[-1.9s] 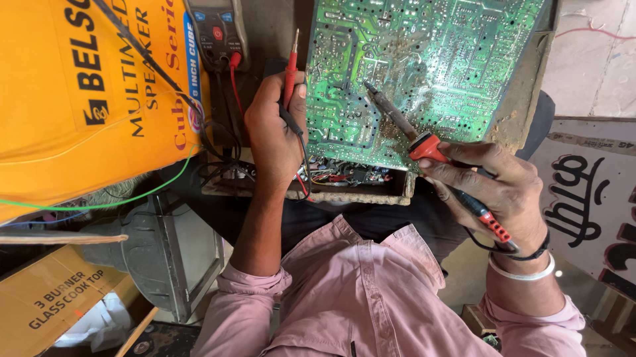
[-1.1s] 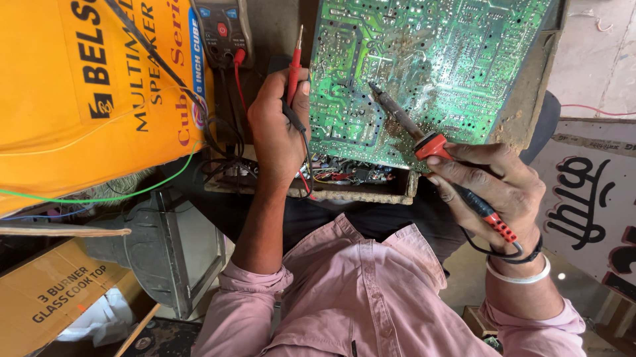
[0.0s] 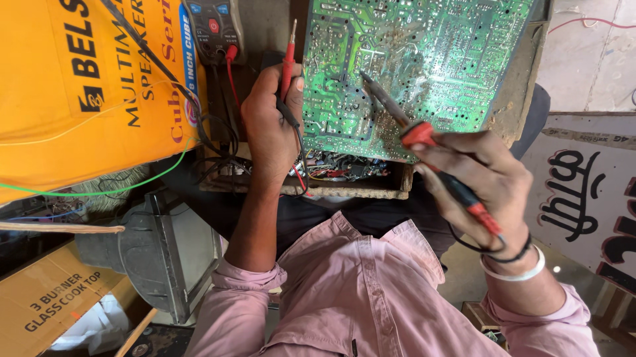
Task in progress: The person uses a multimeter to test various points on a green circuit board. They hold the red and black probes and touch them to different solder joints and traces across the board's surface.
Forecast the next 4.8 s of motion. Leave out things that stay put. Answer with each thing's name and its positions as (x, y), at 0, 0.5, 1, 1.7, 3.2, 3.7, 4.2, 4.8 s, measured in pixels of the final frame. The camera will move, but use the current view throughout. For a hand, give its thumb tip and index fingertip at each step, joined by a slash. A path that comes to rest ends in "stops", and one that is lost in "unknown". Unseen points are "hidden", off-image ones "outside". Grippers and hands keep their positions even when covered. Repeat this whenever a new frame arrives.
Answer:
red and black soldering iron: (418, 136) (423, 131) (426, 133) (417, 136) (424, 134) (423, 134) (430, 130) (428, 132)
right hand: (418, 166)/(420, 149) (421, 162)/(434, 142) (423, 163)/(437, 141) (417, 168)/(426, 143) (423, 166)/(437, 143) (420, 166)/(432, 144) (439, 164)/(446, 143) (431, 165)/(441, 142)

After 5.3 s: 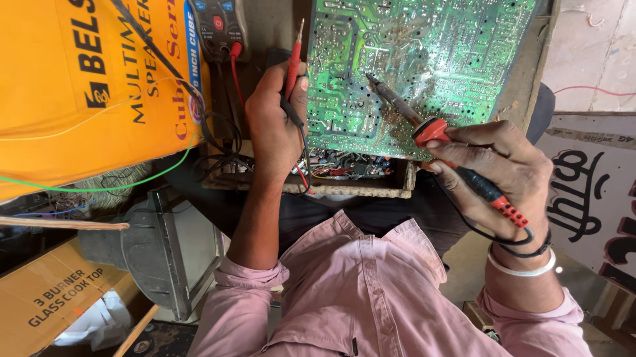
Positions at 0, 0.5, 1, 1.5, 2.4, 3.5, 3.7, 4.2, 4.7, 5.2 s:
red and black soldering iron: (430, 132) (437, 125) (432, 127) (433, 138) (387, 143) (392, 149) (396, 144) (401, 136) (400, 137) (392, 144)
right hand: (429, 162)/(435, 147) (439, 165)/(448, 144) (437, 160)/(441, 140) (432, 162)/(447, 143) (391, 171)/(397, 150) (393, 178)/(395, 162) (400, 177)/(401, 157) (416, 166)/(408, 153) (403, 167)/(405, 150) (393, 173)/(395, 157)

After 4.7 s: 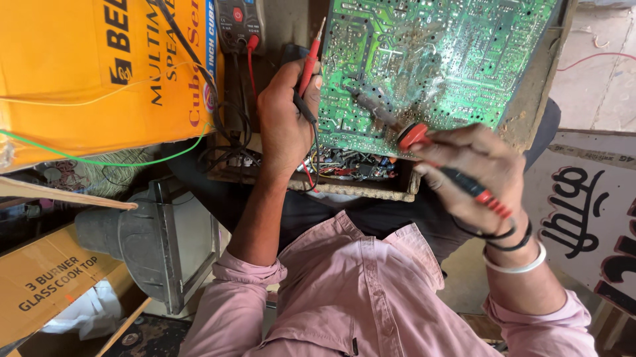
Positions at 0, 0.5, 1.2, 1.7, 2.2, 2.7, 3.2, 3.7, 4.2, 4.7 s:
red and black soldering iron: (412, 137) (404, 144) (407, 142) (402, 143) (588, 288) (598, 315) (502, 162) (510, 168) (446, 151) (422, 141)
right hand: (413, 166)/(417, 149) (403, 172)/(406, 156) (410, 173)/(419, 152) (407, 175)/(410, 158) (620, 263)/(601, 237) (634, 251)/(597, 231) (545, 158)/(513, 163) (548, 162)/(515, 178) (483, 164)/(464, 150) (449, 155)/(438, 143)

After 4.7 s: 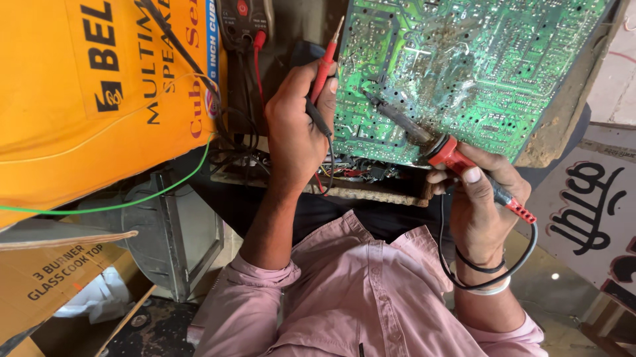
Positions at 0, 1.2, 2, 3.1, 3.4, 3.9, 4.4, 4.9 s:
red and black soldering iron: (443, 152) (443, 152) (450, 136) (454, 131) (432, 155) (450, 127) (443, 140) (434, 148)
right hand: (474, 171)/(460, 154) (471, 172)/(462, 155) (479, 152)/(472, 134) (483, 147)/(476, 128) (445, 184)/(458, 159) (484, 136)/(472, 121) (467, 153)/(462, 136) (445, 173)/(453, 150)

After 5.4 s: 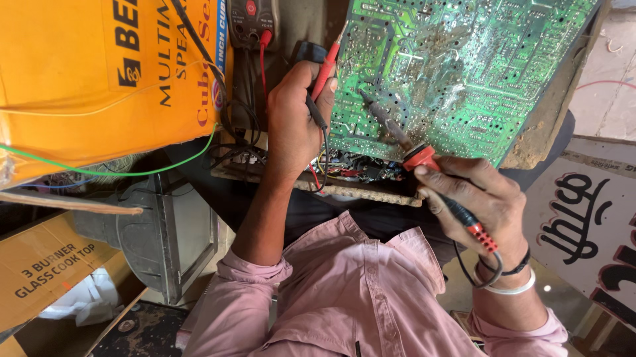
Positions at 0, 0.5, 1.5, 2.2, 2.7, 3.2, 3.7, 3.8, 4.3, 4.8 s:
red and black soldering iron: (418, 158) (412, 161) (412, 162) (517, 120) (505, 98) (529, 84) (518, 92) (513, 96) (474, 98) (463, 97)
left hand: (335, 79)/(327, 74) (335, 78)/(325, 77) (333, 80)/(325, 78) (333, 80)/(326, 81) stops
right hand: (421, 189)/(424, 170) (416, 192)/(413, 175) (412, 193)/(412, 174) (513, 146)/(543, 134) (497, 133)/(529, 109) (533, 113)/(557, 84) (518, 123)/(547, 94) (510, 129)/(543, 101) (473, 128)/(498, 110) (460, 127)/(483, 110)

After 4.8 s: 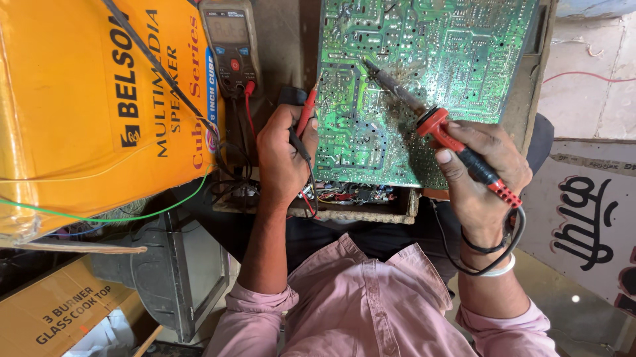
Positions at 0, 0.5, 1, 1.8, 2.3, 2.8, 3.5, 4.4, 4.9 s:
red and black soldering iron: (431, 122) (416, 131) (444, 107) (436, 120) (446, 113) (452, 112) (445, 119) (451, 143) (579, 54)
right hand: (432, 148)/(451, 131) (415, 158)/(431, 140) (454, 134)/(465, 109) (440, 152)/(459, 129) (444, 140)/(461, 123) (444, 147)/(463, 126) (442, 149)/(458, 135) (459, 172)/(473, 157) (578, 78)/(598, 58)

